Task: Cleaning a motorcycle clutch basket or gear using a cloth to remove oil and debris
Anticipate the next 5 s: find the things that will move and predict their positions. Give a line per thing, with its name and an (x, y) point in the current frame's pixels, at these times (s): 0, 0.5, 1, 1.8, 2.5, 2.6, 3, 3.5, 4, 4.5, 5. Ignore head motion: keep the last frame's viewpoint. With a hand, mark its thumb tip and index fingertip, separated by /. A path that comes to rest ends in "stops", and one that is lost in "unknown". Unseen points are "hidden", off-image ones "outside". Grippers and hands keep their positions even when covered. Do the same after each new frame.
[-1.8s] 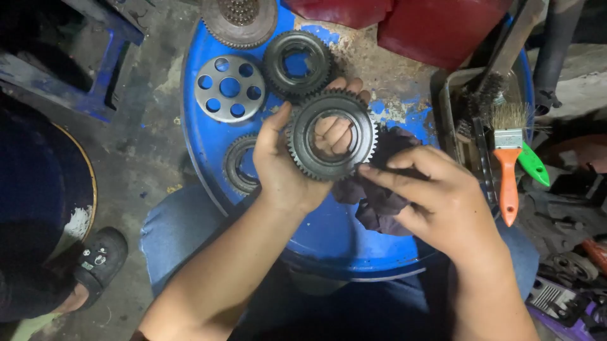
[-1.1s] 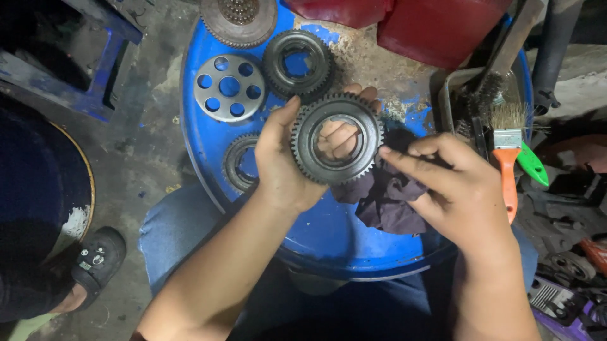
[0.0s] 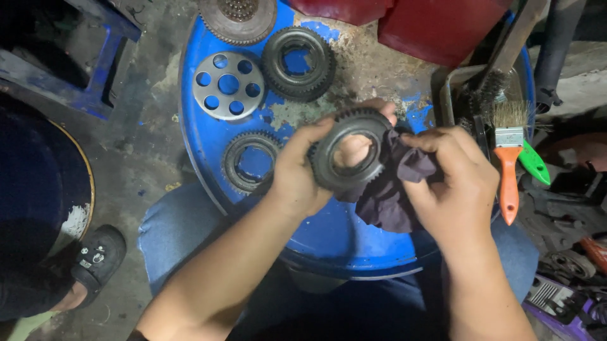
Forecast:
dark steel ring gear: (352, 150) (367, 161) (341, 138) (372, 154) (351, 142) (349, 141) (353, 147) (366, 150) (364, 150) (364, 149) (376, 150)
dark purple cloth: (394, 185) (373, 183) (392, 164) (370, 189) (386, 186) (389, 186) (394, 186) (405, 186) (396, 185) (397, 188) (371, 195)
left hand: (330, 122)/(383, 110) (365, 146)/(400, 133) (303, 113)/(350, 90) (353, 142)/(395, 130) (319, 120)/(364, 97) (313, 117)/(363, 93) (316, 122)/(370, 97) (329, 127)/(382, 121) (320, 117)/(390, 101) (324, 118)/(400, 112) (354, 144)/(403, 120)
right hand: (409, 152)/(406, 144) (377, 179)/(376, 156) (346, 205)/(346, 170) (369, 183)/(366, 170) (378, 192)/(380, 171) (390, 173)/(393, 163) (396, 160)/(406, 154) (417, 146)/(426, 144) (403, 161)/(412, 158) (409, 159)/(411, 152) (374, 190)/(367, 167)

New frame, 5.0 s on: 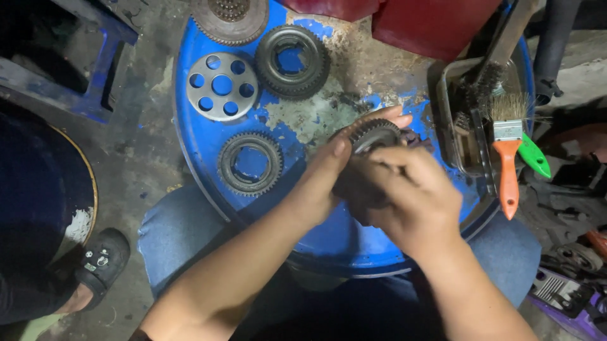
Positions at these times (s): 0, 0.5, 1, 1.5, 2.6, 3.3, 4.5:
dark steel ring gear: (370, 147) (372, 149) (369, 151) (365, 153) (361, 152) (359, 154) (358, 158)
dark purple cloth: (367, 192) (367, 192) (369, 189) (375, 189) (375, 187) (374, 187) (381, 198)
left hand: (346, 142)/(397, 116) (352, 145)/(400, 121) (341, 137)/(399, 119) (344, 137)/(392, 116) (339, 130)/(384, 109) (341, 123)/(391, 113) (337, 107)/(394, 124)
right hand: (370, 187)/(362, 165) (375, 177)/(370, 161) (383, 170)/(372, 157) (384, 166)/(374, 149) (370, 169)/(358, 149) (376, 163)/(364, 141) (379, 164)/(360, 145)

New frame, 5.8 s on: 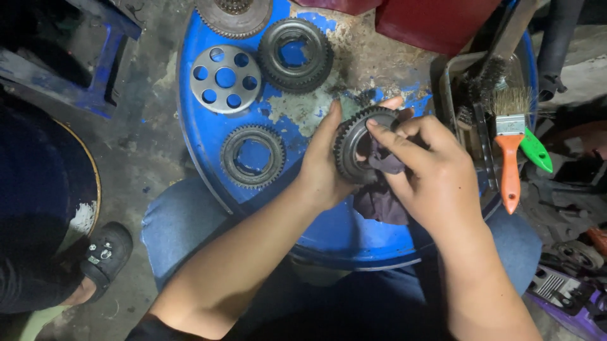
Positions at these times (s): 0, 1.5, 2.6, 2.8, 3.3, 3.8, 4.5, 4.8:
dark steel ring gear: (366, 145) (362, 136) (353, 179) (353, 183) stops
dark purple cloth: (383, 185) (388, 184) (400, 161) (396, 158) (400, 159) (398, 159) (396, 156) (394, 155)
left hand: (337, 101)/(399, 103) (320, 93)/(388, 95) (322, 140)/(378, 140) (330, 139)/(379, 143) (349, 139)/(383, 153) (344, 144)/(371, 155) (351, 142)/(375, 156) (353, 140)/(376, 155)
right hand: (385, 150)/(371, 124) (399, 180)/(387, 155) (390, 199)/(396, 180) (386, 198)/(394, 185) (386, 198)/(398, 203) (383, 203)/(387, 191) (385, 179)/(390, 172) (385, 185)/(389, 176)

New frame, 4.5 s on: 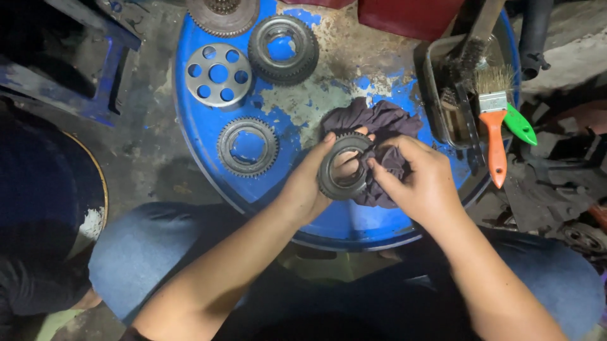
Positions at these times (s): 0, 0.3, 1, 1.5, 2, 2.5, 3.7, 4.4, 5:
left hand: (338, 127)/(363, 141) (339, 124)/(364, 140) (339, 124)/(365, 143) (336, 127)/(358, 142) (337, 124)/(362, 133) (338, 123)/(363, 135) (335, 131)/(348, 143) (336, 128)/(356, 137) (339, 128)/(357, 144)
right hand: (373, 161)/(377, 153) (374, 167)/(377, 157) (374, 169)/(374, 160) (373, 157)/(372, 151) (369, 180)/(372, 171) (368, 182)/(366, 180) (376, 176)/(375, 161) (376, 182)/(376, 161) (370, 184)/(368, 169)

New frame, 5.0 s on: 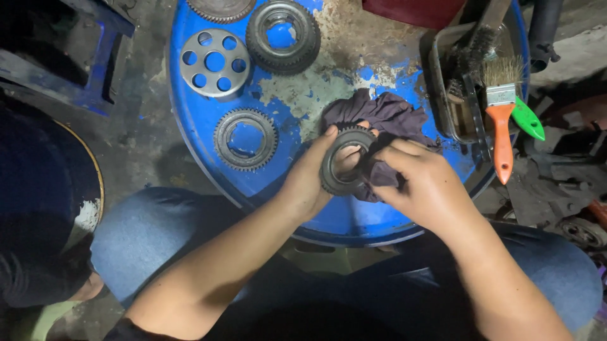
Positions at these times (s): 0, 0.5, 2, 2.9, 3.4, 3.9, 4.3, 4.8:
right hand: (373, 179)/(371, 163) (375, 169)/(378, 153) (387, 156)/(375, 147) (379, 171)/(372, 156) (372, 179)/(369, 165) (379, 173)/(379, 156) (379, 184)/(381, 163) (369, 186)/(369, 166)

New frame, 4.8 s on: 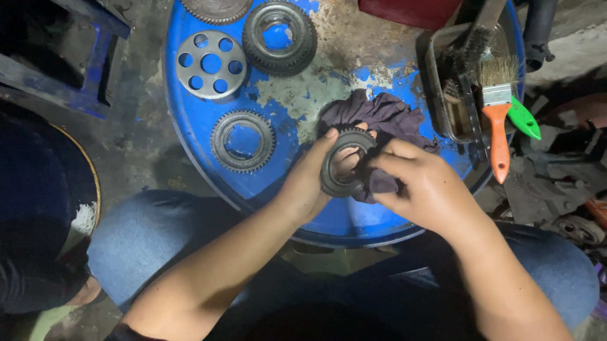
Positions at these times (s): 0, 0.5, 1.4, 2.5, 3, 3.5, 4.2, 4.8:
right hand: (368, 187)/(368, 167) (375, 178)/(374, 159) (367, 188)/(370, 166) (368, 184)/(372, 162) (373, 176)/(378, 154) (363, 184)/(368, 165) (366, 179)/(370, 162) (374, 174)/(379, 157)

